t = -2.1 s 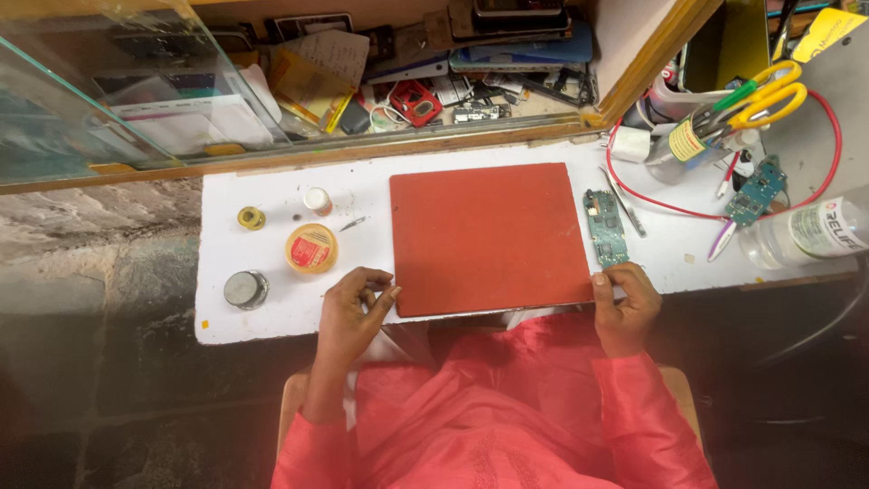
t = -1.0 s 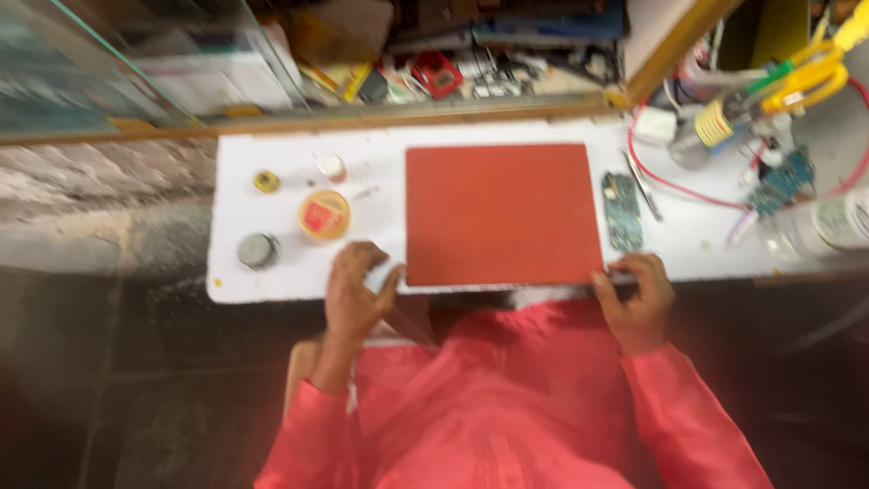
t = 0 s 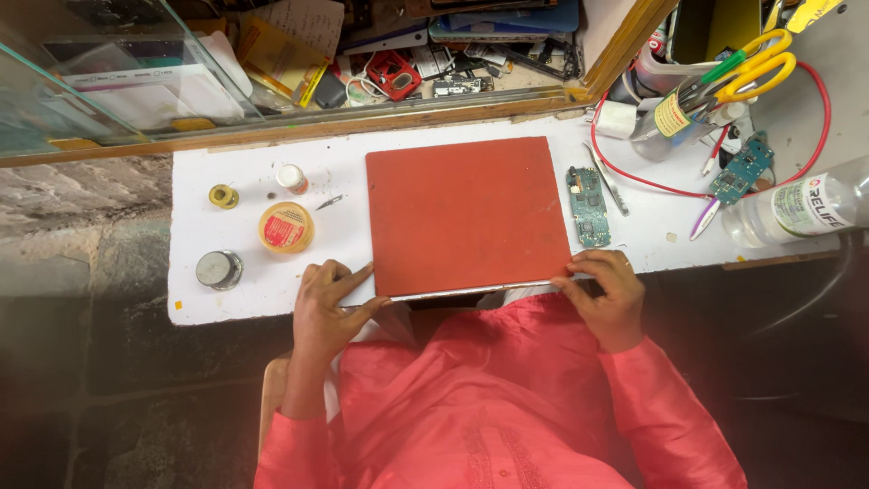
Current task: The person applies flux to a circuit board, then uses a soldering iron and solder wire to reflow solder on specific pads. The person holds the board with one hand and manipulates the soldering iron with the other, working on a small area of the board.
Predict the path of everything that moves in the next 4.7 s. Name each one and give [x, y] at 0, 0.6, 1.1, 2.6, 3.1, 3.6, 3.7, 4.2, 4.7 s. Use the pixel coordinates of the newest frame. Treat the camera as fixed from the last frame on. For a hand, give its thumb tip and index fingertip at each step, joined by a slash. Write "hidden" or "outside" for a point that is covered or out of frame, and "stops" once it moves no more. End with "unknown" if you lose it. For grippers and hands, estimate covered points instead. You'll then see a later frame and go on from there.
green phone circuit board: [588, 206] [584, 204] [523, 220] [471, 232] stops
round yellow flux tub: [287, 230] [287, 230] [287, 230] [287, 230] [287, 230] [430, 297] [433, 301] [352, 253] [284, 244]
round lid with red label: [284, 225] [284, 225] [284, 225] [284, 225] [284, 225] [439, 295] [442, 299] [590, 205] [617, 210]
left hand: [388, 300]/[372, 262] [383, 291]/[370, 270] [376, 292]/[366, 272] [367, 275]/[353, 257] [320, 240]/[232, 220] [436, 320]/[413, 271] [441, 319]/[418, 264] [377, 275]/[331, 228] [315, 258]/[256, 233]
right hand: [556, 278]/[574, 267] [570, 230]/[605, 192] [521, 247]/[538, 217] [466, 246]/[481, 220] [490, 267]/[501, 243] [427, 331]/[427, 263] [426, 333]/[428, 263] [560, 225]/[598, 181] [479, 243]/[487, 224]

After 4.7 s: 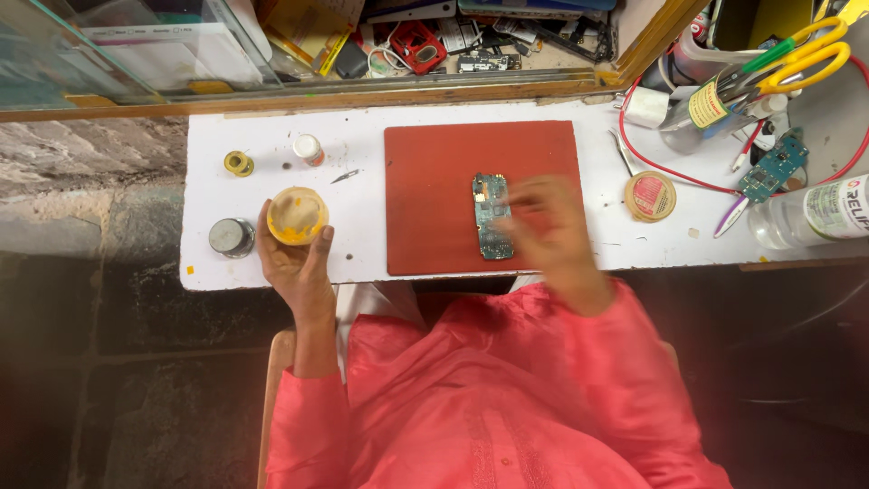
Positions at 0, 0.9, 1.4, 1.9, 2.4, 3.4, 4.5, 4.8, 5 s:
round yellow flux tub: [297, 216] [301, 220] [305, 220] [340, 227] [401, 245] [403, 249] [318, 211] stops
small metal scalpel blade: [345, 175] [345, 175] [380, 191] [417, 208] [454, 238] [444, 249] [505, 190] [500, 183] [499, 184]
left hand: [331, 230]/[272, 201] [338, 229]/[265, 201] [343, 230]/[271, 202] [372, 242]/[313, 205] [408, 264]/[393, 222] [416, 272]/[387, 222] [347, 228]/[284, 201] [390, 246]/[356, 227] [472, 277]/[461, 250]
right hand: [500, 224]/[510, 205] [336, 180]/[348, 173] [337, 163]/[347, 166] [424, 218]/[431, 216] [465, 246]/[455, 238] [458, 255]/[451, 246] [514, 194]/[516, 185] [507, 189]/[508, 179] [505, 188]/[506, 179]

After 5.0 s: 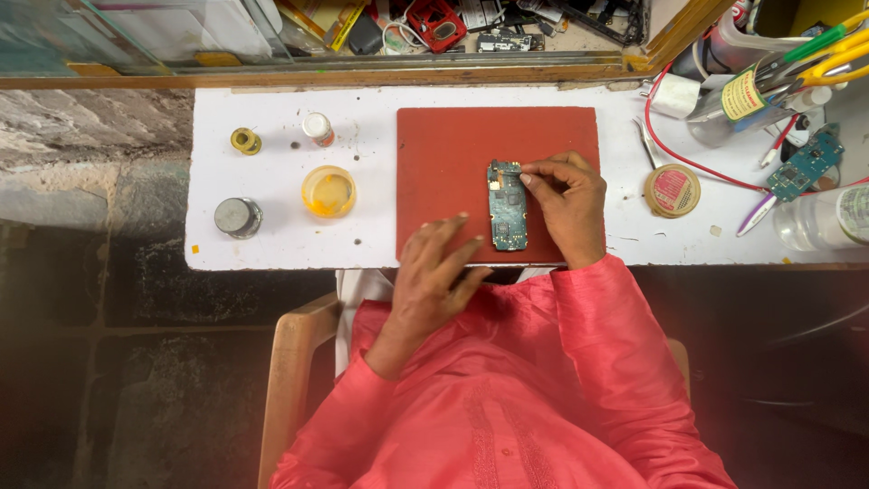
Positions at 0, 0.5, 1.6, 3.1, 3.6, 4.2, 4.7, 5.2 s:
small metal scalpel blade: [515, 173] [515, 171] [514, 175] [518, 181] [516, 176] [507, 184] [506, 195] [536, 178]
left hand: [484, 269]/[475, 240] [496, 264]/[496, 236] [496, 262]/[495, 235] [496, 263]/[495, 235] [496, 262]/[494, 237] [495, 262]/[494, 236] [494, 263]/[493, 236] [371, 212]/[280, 182]
right hand: [523, 178]/[525, 168] [523, 175]/[524, 165] [523, 180]/[524, 168] [527, 186]/[527, 178] [525, 181]/[525, 174] [521, 193]/[519, 188] [524, 205]/[521, 198] [553, 188]/[552, 179]

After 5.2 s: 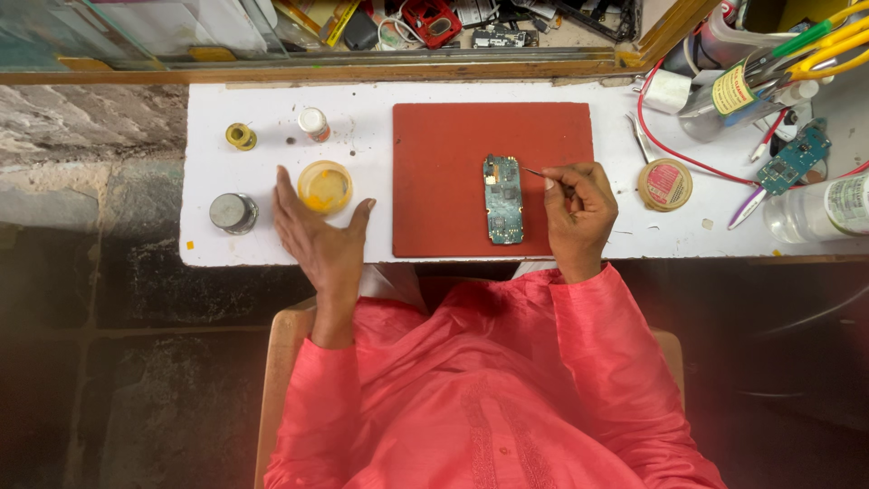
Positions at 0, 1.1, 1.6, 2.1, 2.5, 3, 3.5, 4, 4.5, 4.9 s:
round yellow flux tub: [324, 187] [431, 225] [425, 219] [312, 185] [321, 182] stops
small metal scalpel blade: [532, 171] [456, 235] [471, 235] [519, 183] [512, 182] [509, 182] [510, 181] [510, 176] [510, 175] [509, 167]
left hand: [368, 206]/[276, 175] [424, 248]/[431, 210] [424, 247]/[410, 200] [348, 200]/[282, 169] [352, 201]/[297, 173] [495, 255]/[494, 226] stops
right hand: [548, 181]/[547, 172] [472, 241]/[466, 234] [487, 236]/[483, 229] [530, 192]/[530, 181] [523, 188]/[521, 176] [521, 186]/[519, 176] [523, 185]/[519, 175] [523, 182]/[519, 170] [524, 180]/[521, 170] [522, 173]/[519, 162]

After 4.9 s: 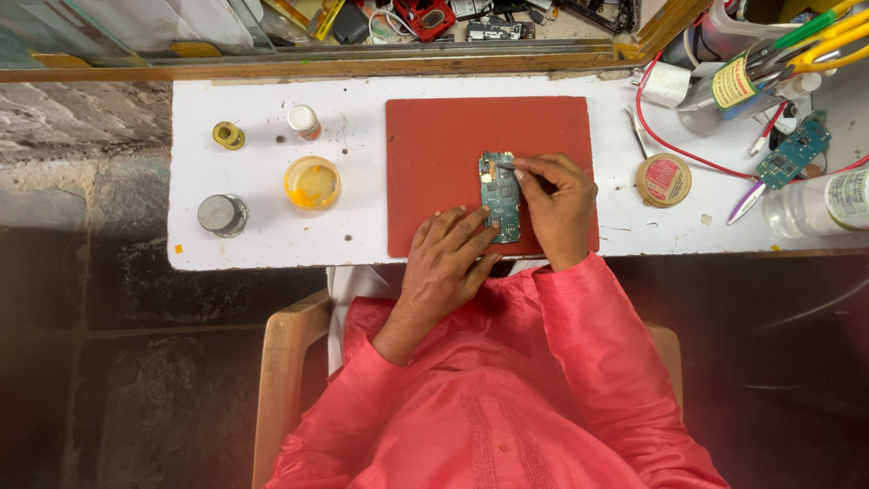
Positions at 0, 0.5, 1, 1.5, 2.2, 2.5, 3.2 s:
small metal scalpel blade: [506, 166] [508, 168] [507, 177] [507, 174] [502, 180] [528, 163] [579, 133]
right hand: [519, 171]/[516, 160] [520, 171]/[516, 162] [523, 178]/[518, 173] [521, 175]/[515, 171] [518, 185]/[512, 178] [547, 174]/[548, 167] [595, 140]/[598, 131]

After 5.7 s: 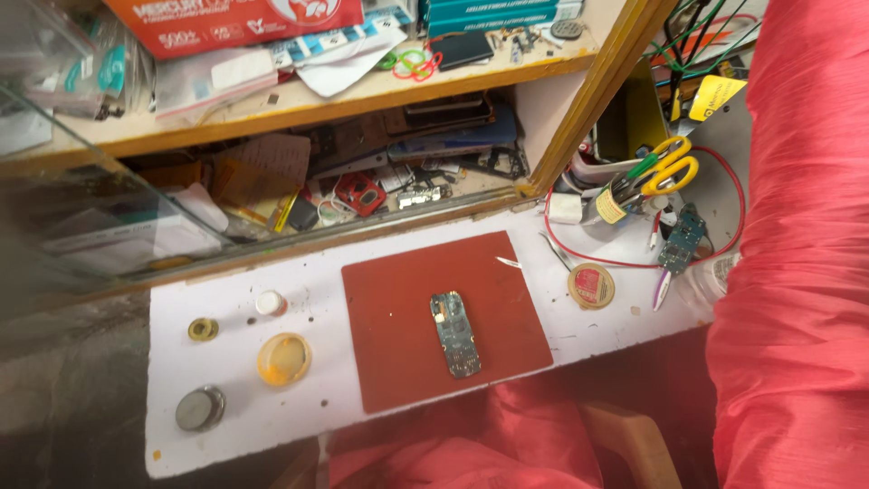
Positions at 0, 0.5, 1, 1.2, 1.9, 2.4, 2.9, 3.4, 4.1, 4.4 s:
small yellow solder wire spool: [202, 329] [202, 329] [202, 329] [202, 329] [202, 329] [202, 329] [202, 329] [202, 329] [200, 319] [187, 319]
dark-handled soldering iron: hidden hidden hidden hidden outside outside outside outside [828, 387] [572, 341]
left hand: [372, 396]/[373, 392] [380, 460]/[382, 456] [175, 373]/[165, 376] [186, 344]/[165, 345] [252, 316]/[202, 308] [275, 311]/[220, 296] [291, 309]/[238, 288] [272, 324]/[221, 309] [245, 327]/[207, 308] [216, 326]/[188, 324]

